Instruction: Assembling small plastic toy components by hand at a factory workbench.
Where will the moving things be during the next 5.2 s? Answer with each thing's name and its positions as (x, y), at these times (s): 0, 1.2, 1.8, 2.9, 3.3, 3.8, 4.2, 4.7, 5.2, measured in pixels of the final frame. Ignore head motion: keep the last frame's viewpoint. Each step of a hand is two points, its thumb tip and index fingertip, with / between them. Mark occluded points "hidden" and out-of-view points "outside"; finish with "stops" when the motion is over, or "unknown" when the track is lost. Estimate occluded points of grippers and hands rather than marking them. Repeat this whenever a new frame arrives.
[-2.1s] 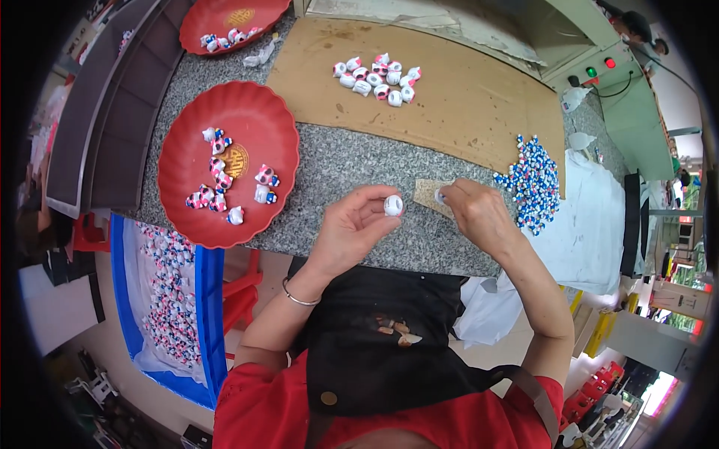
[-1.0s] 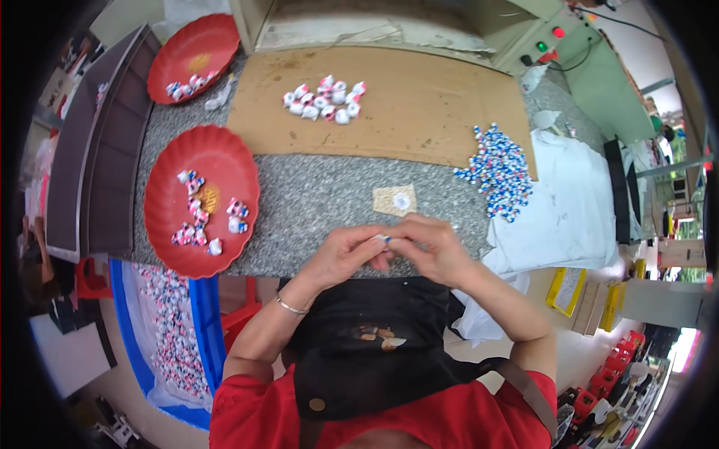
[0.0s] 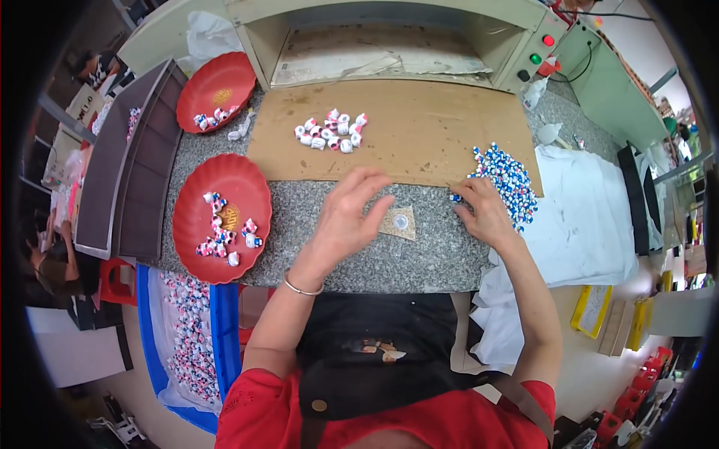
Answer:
white and pink toy head: (362, 119) (362, 119) (362, 119) (368, 233) (342, 254) (366, 238) (386, 255) (367, 248) (318, 235)
small blue toy body: (456, 199) (424, 258) (431, 249) (410, 231) (402, 225) (402, 223) (399, 252) (377, 246) (327, 231)
left hand: (386, 200)/(386, 182) (423, 265)/(428, 252) (422, 255)/(426, 239) (366, 237)/(372, 220) (347, 263)/(350, 241) (375, 251)/(372, 228) (390, 260)/(400, 244) (359, 249)/(371, 240) (281, 209)/(276, 193)
right hand: (464, 207)/(460, 191) (435, 252)/(423, 257) (431, 250)/(427, 240) (456, 239)/(454, 234) (417, 229)/(412, 223) (414, 229)/(410, 221) (406, 255)/(401, 248) (413, 244)/(408, 234) (474, 200)/(480, 197)

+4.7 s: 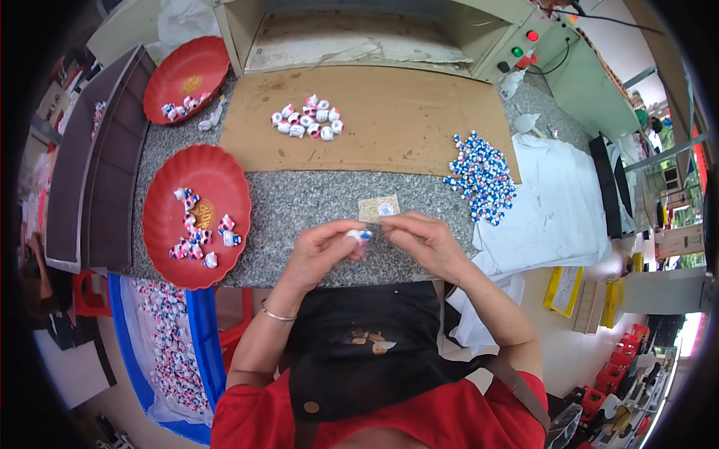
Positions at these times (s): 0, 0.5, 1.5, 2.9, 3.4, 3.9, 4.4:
white and pink toy head: (356, 237) (305, 226) (203, 202) (203, 202) (203, 202) hidden hidden
small blue toy body: (366, 235) (313, 221) (207, 193) (207, 193) (207, 193) hidden hidden
white and pink toy head: hidden hidden (328, 249) (382, 241) (364, 242) hidden hidden
small blue toy body: hidden hidden (432, 217) (394, 235) (377, 244) hidden hidden
white and pink toy head: hidden hidden (339, 131) (339, 131) (339, 131) (339, 131) (326, 122)
left hand: (346, 238)/(357, 228) (261, 200)/(256, 183) (328, 235)/(334, 225) (382, 247)/(384, 226) (365, 245)/(376, 235) (252, 205)/(242, 180) (322, 122)/(326, 116)
right hand: (400, 231)/(394, 221) (453, 185)/(460, 182) (434, 221)/(432, 214) (398, 239)/(393, 231) (389, 248)/(380, 236) (459, 174)/(456, 170) (419, 208)/(420, 194)

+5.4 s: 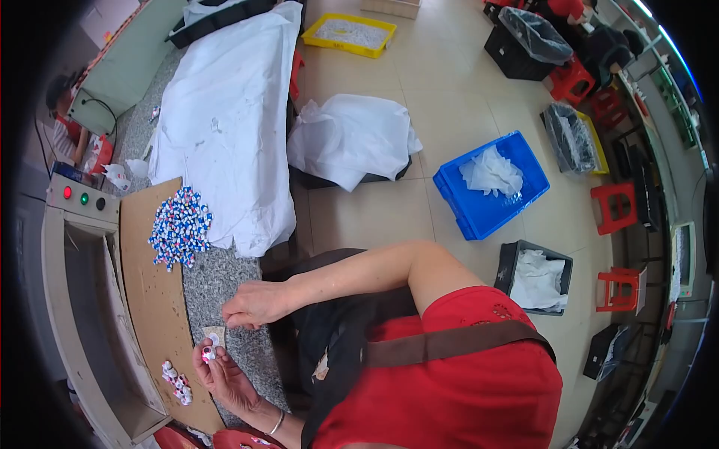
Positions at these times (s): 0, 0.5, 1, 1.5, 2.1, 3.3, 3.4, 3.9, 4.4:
white and pink toy head: (208, 354) (228, 376) (242, 369) (235, 356) (240, 362) (235, 359) (235, 357) (258, 341) (272, 311)
small blue toy body: (220, 314) (230, 315) (213, 283) (226, 270) (243, 254) (252, 317) (254, 316) (242, 310) (227, 307)
left hand: (210, 359)/(198, 344) (235, 381)/(219, 372) (254, 370)/(238, 361) (246, 359)/(231, 345) (253, 363)/(237, 351) (250, 358)/(232, 348) (249, 357)/(231, 346) (274, 343)/(263, 323) (292, 316)/(278, 292)
right hand: (236, 326)/(235, 325) (238, 323)/(231, 321) (218, 278)/(210, 276) (456, 85)/(455, 86) (247, 252)/(240, 251) (254, 315)/(250, 316) (256, 315)/(251, 316) (245, 309)/(242, 313) (229, 303)/(225, 307)

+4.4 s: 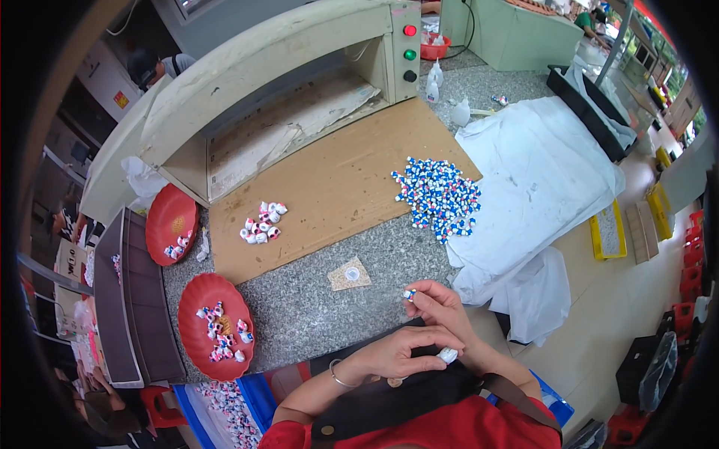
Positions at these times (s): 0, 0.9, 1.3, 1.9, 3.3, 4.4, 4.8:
white and pink toy head: (447, 356) (420, 342) (417, 336) (395, 326) hidden (324, 332) (309, 310)
small blue toy body: (409, 294) hidden hidden (522, 241) hidden (383, 274) (354, 271)
left hand: (442, 367)/(459, 349) (417, 353)/(431, 336) (411, 347)/(425, 327) (393, 336)/(404, 314) (561, 372)/(604, 356) (331, 342)/(324, 321) (317, 322)/(304, 300)
right hand: (417, 297)/(406, 290) (592, 300)/(590, 302) (570, 318)/(568, 320) (520, 247)/(521, 239) (415, 293)/(422, 288) (390, 278)/(386, 270) (366, 269)/(362, 269)

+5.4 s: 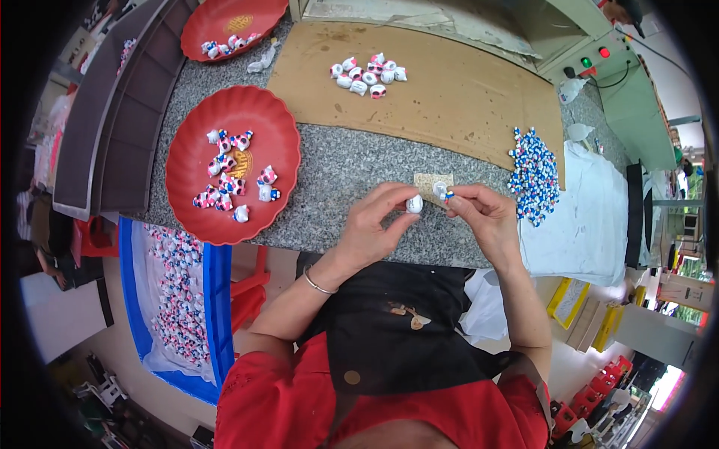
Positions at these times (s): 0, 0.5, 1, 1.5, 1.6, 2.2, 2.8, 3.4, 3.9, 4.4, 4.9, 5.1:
white and pink toy head: (415, 204) (420, 229) (379, 236) (436, 236) (462, 229) (492, 235) (515, 239) (522, 268) (513, 259) (505, 251) (493, 240) (382, 234)
small blue toy body: (447, 194) (432, 232) (396, 242) (448, 247) (476, 234) (499, 239) (516, 242) (519, 272) (517, 264) (514, 254) (510, 241) (385, 225)
left hand: (413, 216)/(419, 192) (422, 231)/(437, 224) (401, 257)/(417, 246) (451, 275)/(464, 261) (483, 274)/(491, 262) (520, 269)/(528, 273) (529, 259)/(541, 266) (529, 269)/(541, 276) (524, 272)/(535, 276) (532, 279)/(536, 278) (501, 259)/(514, 238) (395, 251)/(395, 218)
right hand: (451, 202)/(447, 192) (437, 239)/(436, 226) (427, 269)/(429, 259) (466, 302)/(471, 294) (475, 307)/(480, 300) (398, 294)/(401, 290) (451, 303)/(465, 312) (453, 311)/(463, 314) (447, 306)/(464, 313) (458, 321)/(464, 320) (532, 279)/(541, 271) (454, 253)/(455, 240)

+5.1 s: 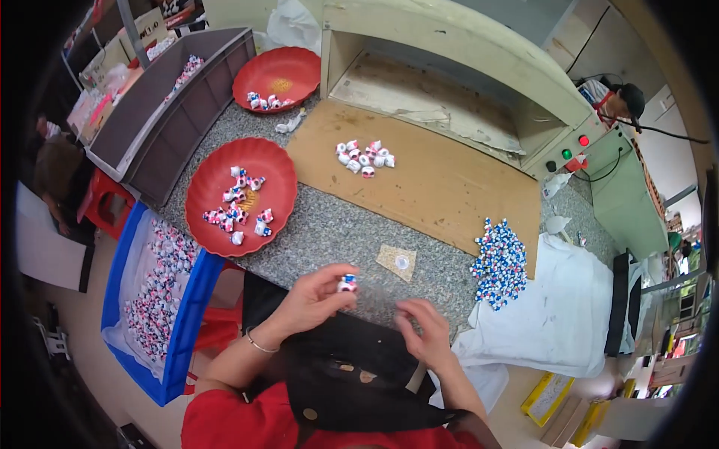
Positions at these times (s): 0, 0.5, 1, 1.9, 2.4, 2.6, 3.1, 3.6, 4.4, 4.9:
white and pink toy head: (347, 287) (232, 194) (216, 192) stops
small blue toy body: (349, 278) (273, 229) (214, 186) stops
white and pink toy head: (367, 172) (367, 172) (367, 172) (375, 214) (380, 242) (379, 240) (379, 243) (380, 253) (339, 239) (342, 263)
small blue toy body: hidden hidden hidden (455, 233) (452, 233) (452, 231) hidden hidden (427, 270) (419, 297)
left hand: (350, 299)/(356, 272) (230, 219)/(231, 196) (342, 208)/(344, 196) (372, 220)/(376, 209) (371, 248)/(387, 232) (374, 251)/(388, 230) (376, 255)/(386, 232) (373, 266)/(386, 243) (333, 248)/(343, 228) (336, 271)/(342, 250)
right hand: (406, 316)/(407, 303) (459, 268)/(459, 263) (484, 234)/(484, 230) (458, 238)/(457, 234) (454, 238)/(453, 235) (453, 235)/(453, 231) (455, 236)/(456, 233) (459, 236)/(458, 235) (423, 277)/(428, 272) (432, 302)/(433, 300)

